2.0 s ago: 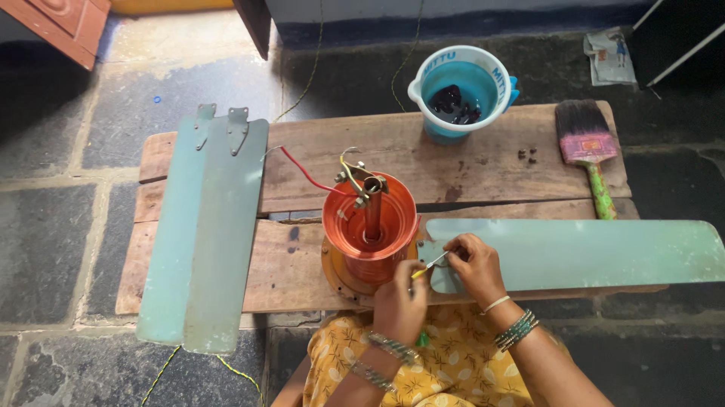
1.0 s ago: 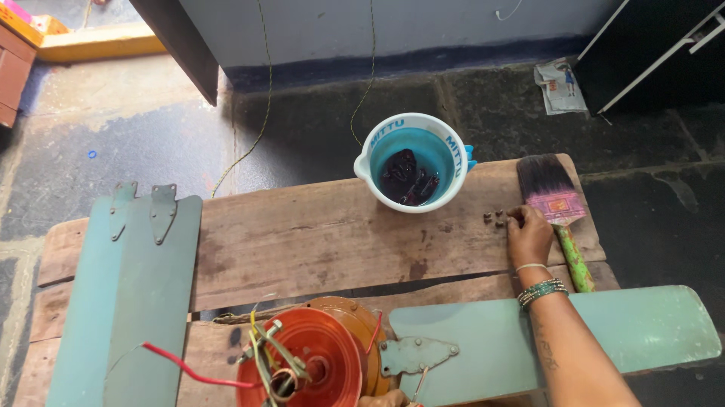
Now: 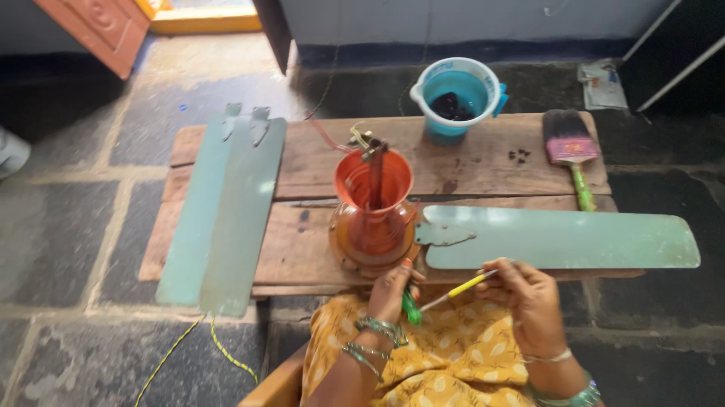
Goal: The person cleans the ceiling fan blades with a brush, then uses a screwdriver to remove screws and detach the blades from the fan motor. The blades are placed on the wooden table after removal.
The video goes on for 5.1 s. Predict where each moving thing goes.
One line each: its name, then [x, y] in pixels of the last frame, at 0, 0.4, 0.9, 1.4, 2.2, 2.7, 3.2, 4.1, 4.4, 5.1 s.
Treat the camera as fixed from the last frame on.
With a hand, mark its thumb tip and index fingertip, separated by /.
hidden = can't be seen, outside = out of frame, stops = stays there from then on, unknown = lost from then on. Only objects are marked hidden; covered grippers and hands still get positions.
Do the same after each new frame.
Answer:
green-handled screwdriver with yellow shaft: [451, 294] [448, 307] [459, 299] [470, 294] [474, 303] [464, 309] [446, 320] [435, 308] [456, 281] [440, 215]
left hand: [409, 266]/[421, 281] [381, 264]/[396, 280] [386, 275]/[396, 284] [391, 278]/[400, 280] [422, 294]/[432, 287] [423, 297]/[428, 292] [425, 301]/[430, 294] [433, 296]/[424, 285] [409, 271]/[411, 256] [416, 273]/[419, 252]
right hand: [503, 266]/[488, 268] [507, 300]/[494, 296] [517, 312]/[508, 303] [541, 299]/[527, 296] [526, 300]/[514, 296] [508, 310]/[514, 284] [461, 334]/[456, 315] [439, 323]/[436, 299] [450, 286]/[447, 274] [432, 216]/[432, 208]

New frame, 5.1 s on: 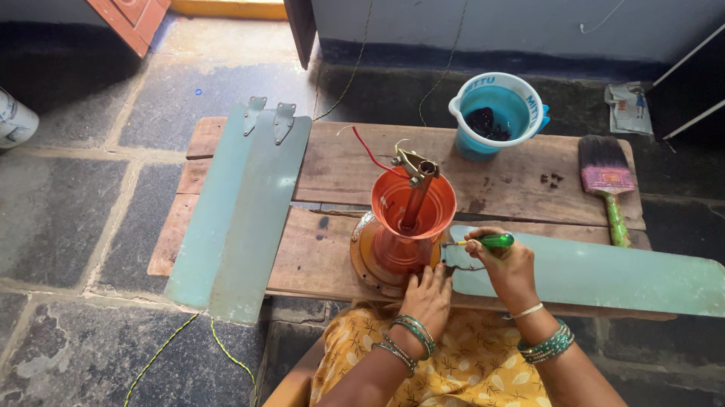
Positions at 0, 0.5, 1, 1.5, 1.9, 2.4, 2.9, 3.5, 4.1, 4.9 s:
left hand: [442, 297]/[446, 274] [455, 269]/[465, 237] [480, 238]/[470, 230] [477, 238]/[472, 230] [478, 237]/[472, 229] [478, 236]/[471, 226] [469, 238]/[467, 226] [469, 239]/[470, 230] [479, 239]/[472, 231] [481, 246]/[472, 234]
right hand: [470, 242]/[470, 233] [466, 245]/[463, 229] [473, 247]/[474, 230] [475, 244]/[476, 229] [475, 249]/[473, 223] [477, 250]/[474, 213] [470, 247]/[475, 215] [474, 247]/[472, 230] stops

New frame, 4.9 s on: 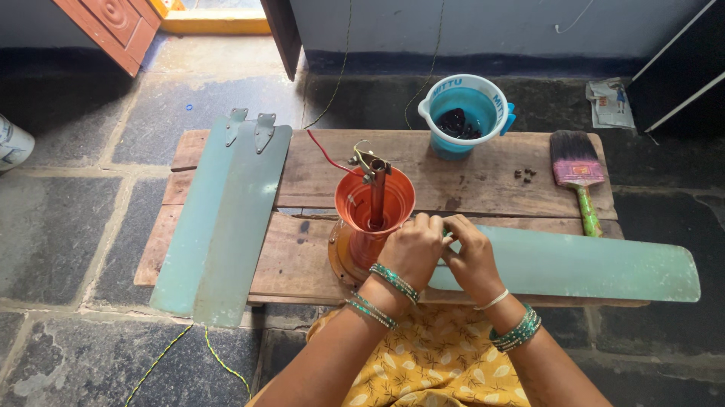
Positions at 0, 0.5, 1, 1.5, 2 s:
green-handled screwdriver with yellow shaft: [447, 237] hidden hidden hidden [429, 287]
left hand: [443, 239]/[434, 228] [438, 243]/[439, 230] [438, 248]/[439, 237] [439, 231]/[432, 230] [374, 244]/[380, 241]
right hand: [439, 245]/[438, 224] [440, 244]/[438, 230] [440, 253]/[435, 236] [448, 269]/[457, 224] [465, 240]/[471, 230]

